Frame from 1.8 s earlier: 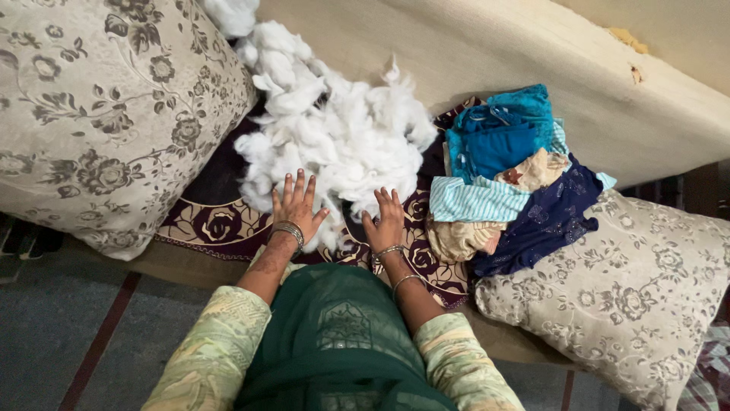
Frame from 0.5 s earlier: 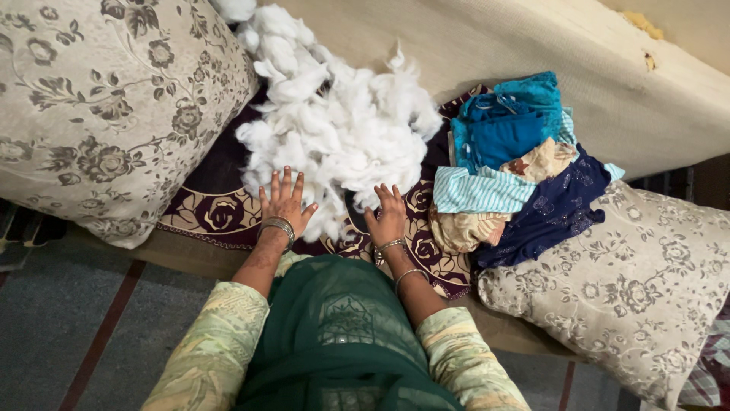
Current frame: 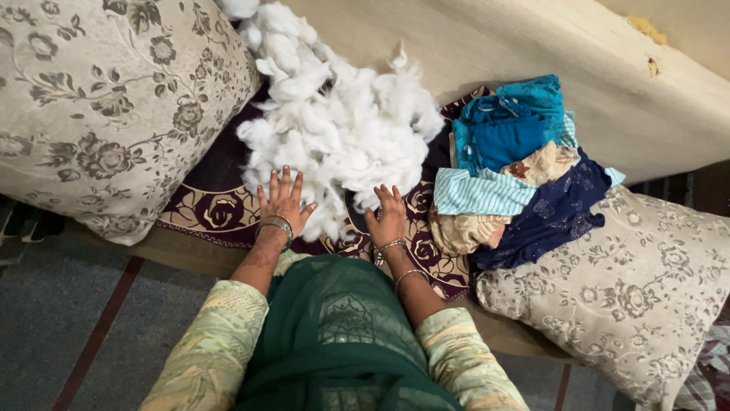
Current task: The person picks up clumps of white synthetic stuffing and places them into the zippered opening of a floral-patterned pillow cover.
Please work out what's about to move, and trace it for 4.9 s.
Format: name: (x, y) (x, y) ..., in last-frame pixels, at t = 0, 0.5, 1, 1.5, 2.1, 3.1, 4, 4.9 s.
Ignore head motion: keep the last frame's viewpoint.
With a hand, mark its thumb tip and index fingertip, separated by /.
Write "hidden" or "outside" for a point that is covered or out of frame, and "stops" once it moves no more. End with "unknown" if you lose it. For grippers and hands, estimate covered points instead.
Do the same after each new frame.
clump of white stuffing: (326, 208) (326, 208) (326, 208) (318, 202) (341, 200) (336, 175) (354, 180) (344, 175)
left hand: (314, 205)/(300, 172) (307, 217)/(297, 179) (284, 215)/(268, 182) (309, 176)/(304, 139) (342, 179)/(341, 176) (281, 126)/(309, 135) (308, 167)/(317, 175) (305, 155)/(302, 149)
right hand: (369, 211)/(376, 190) (365, 212)/(371, 190) (362, 217)/(369, 194) (329, 206)/(340, 201) (357, 174)/(354, 172) (468, 171)/(451, 174) (407, 175)/(407, 166) (400, 170)/(400, 159)

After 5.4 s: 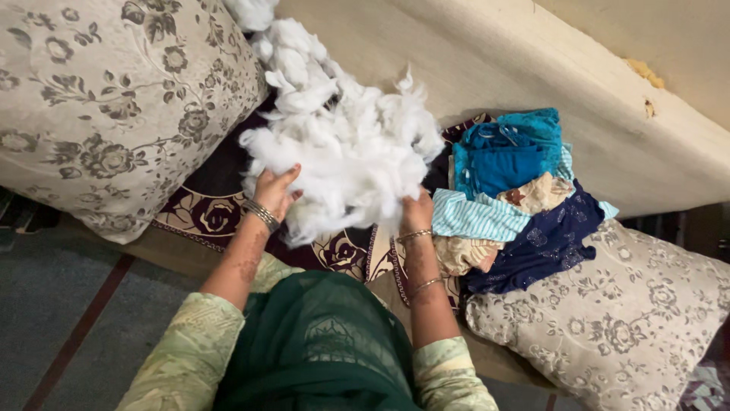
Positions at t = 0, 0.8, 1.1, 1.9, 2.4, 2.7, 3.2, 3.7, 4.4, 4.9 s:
floral zippered pillow cover: (116, 100) (116, 100) (116, 100) (116, 100) (116, 100) (116, 100) (116, 100) (116, 100) outside (43, 138)
clump of white stuffing: (336, 187) (324, 187) (316, 214) (304, 218) (307, 217) (324, 199) (286, 210) (277, 209) (300, 220) (268, 52)
left hand: (296, 166)/(291, 163) (296, 163)/(306, 168) (310, 182)/(312, 190) (307, 196)/(316, 200) (314, 197)/(323, 197) (284, 181)/(291, 178) (283, 204)/(290, 201) (286, 224)/(274, 174) (112, 9)/outside (182, 214)/(188, 198)
right hand: (397, 200)/(398, 178) (364, 195)/(368, 178) (346, 196)/(337, 187) (362, 194)/(360, 186) (358, 193)/(356, 189) (374, 192)/(375, 185) (328, 225)/(327, 214) (276, 217)/(274, 201) (315, 212)/(321, 210) (279, 75)/(307, 50)

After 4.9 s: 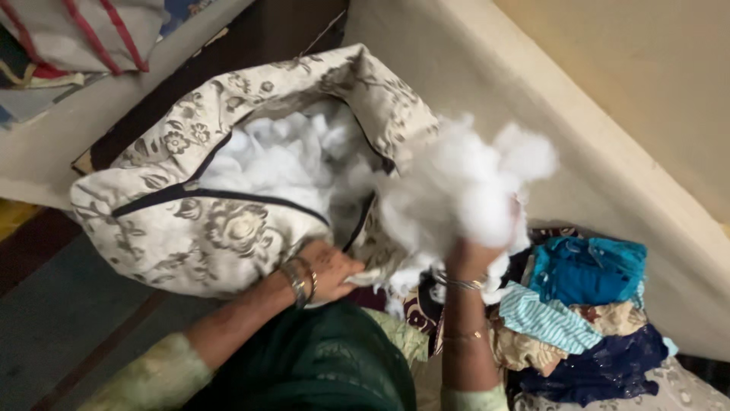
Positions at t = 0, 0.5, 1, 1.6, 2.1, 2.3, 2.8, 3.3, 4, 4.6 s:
floral zippered pillow cover: (257, 188) (323, 212) (336, 215) (330, 251) stops
clump of white stuffing: (465, 188) (375, 195) (378, 200) (455, 253) (379, 218) (383, 234) (389, 225) (401, 229) (417, 222) (397, 248)
left hand: (351, 288)/(356, 274) (379, 294)/(380, 280) (382, 317)/(383, 300) (440, 237)/(444, 211) (397, 262)/(395, 235) (377, 243)/(375, 228) (361, 217)/(362, 227) (350, 225)/(361, 224) (367, 238)/(372, 219) (378, 229)/(375, 221)
right hand: (472, 211)/(497, 196) (376, 239)/(369, 215) (447, 262)/(471, 239) (422, 293)/(419, 265) (410, 237)/(401, 237) (469, 220)/(456, 216) (427, 248)/(421, 238) (432, 245)/(439, 227) (432, 232)/(434, 223) (418, 265)/(429, 226)

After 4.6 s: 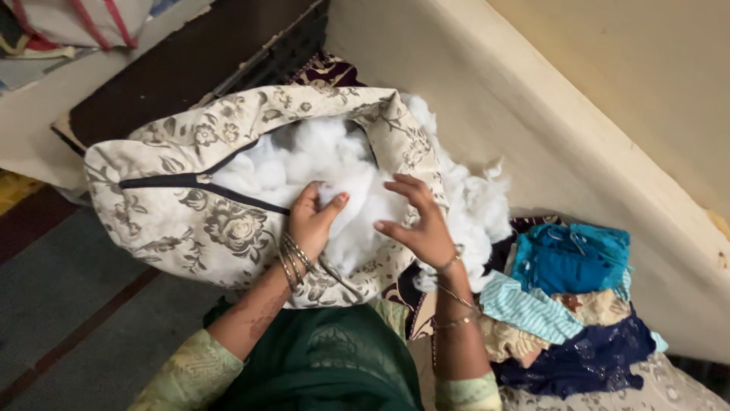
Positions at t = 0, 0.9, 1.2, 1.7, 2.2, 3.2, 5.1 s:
floral zippered pillow cover: (268, 196) (268, 196) (268, 196) (268, 196) (275, 230) (271, 226) hidden
clump of white stuffing: (359, 211) (370, 213) (369, 209) (357, 213) (325, 201) (284, 204) hidden
left hand: (343, 196)/(341, 189) (346, 203)/(343, 188) (327, 184)/(324, 173) (326, 211)/(331, 181) (252, 162)/(284, 135) (250, 118)/(260, 101) unknown
right hand: (384, 230)/(392, 191) (404, 196)/(413, 191) (405, 209)/(405, 198) (382, 229)/(396, 202) (328, 241)/(325, 215) (322, 240)/(319, 201) (384, 255)/(383, 246)

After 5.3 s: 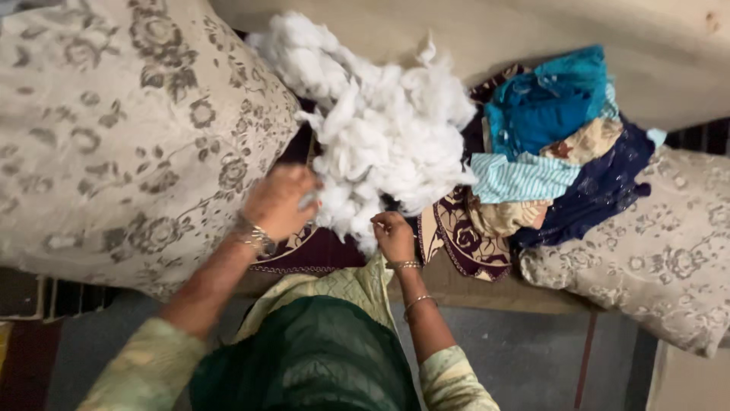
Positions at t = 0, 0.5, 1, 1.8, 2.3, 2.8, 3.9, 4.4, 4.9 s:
clump of white stuffing: (371, 171) (363, 156) (346, 191) (241, 223) (304, 220) (320, 206) (333, 185) (337, 192) (339, 195)
left hand: (313, 205)/(311, 193) (327, 239)/(323, 234) (315, 199)/(321, 195) (258, 215)/(272, 217) (275, 215)/(283, 231) (282, 196)/(295, 200) (306, 206)/(301, 194) (277, 205)/(277, 196) (300, 216)/(308, 206)
right hand: (375, 225)/(375, 219) (386, 166)/(399, 171) (359, 250)/(363, 238) (262, 243)/(269, 222) (358, 200)/(368, 193) (384, 211)/(387, 189) (402, 190)/(405, 182) (389, 191)/(391, 176) (354, 212)/(363, 180)

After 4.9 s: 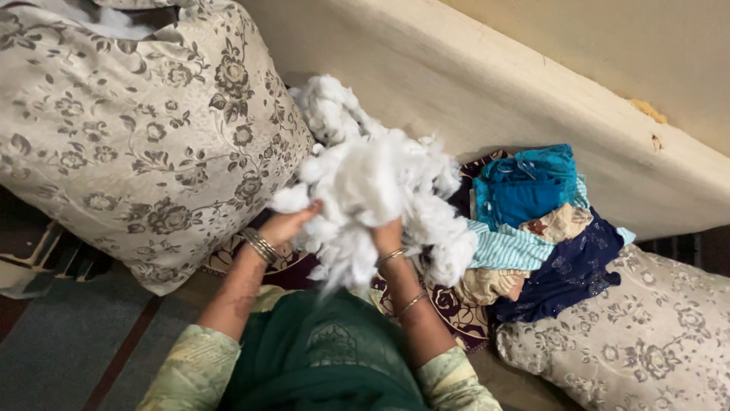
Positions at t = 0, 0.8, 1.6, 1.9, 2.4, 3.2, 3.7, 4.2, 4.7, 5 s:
clump of white stuffing: (354, 192) (349, 188) (341, 190) (334, 196) (329, 197) (336, 205) (337, 202) (341, 198) (325, 183) (333, 186)
left hand: (317, 204)/(324, 203) (295, 205)/(299, 205) (320, 219)/(316, 207) (294, 208)/(296, 206) (313, 206)/(313, 199) (310, 193)/(304, 186) (310, 201)/(307, 187) (312, 194)/(304, 186) (321, 209)/(325, 208) (316, 209)/(310, 203)
right hand: (360, 214)/(372, 191) (387, 207)/(393, 195) (347, 222)/(351, 208) (363, 221)/(369, 206) (348, 237)/(345, 226) (390, 205)/(389, 195) (374, 208)/(379, 196) (396, 204)/(403, 191) (350, 224)/(359, 203) (380, 209)/(379, 197)

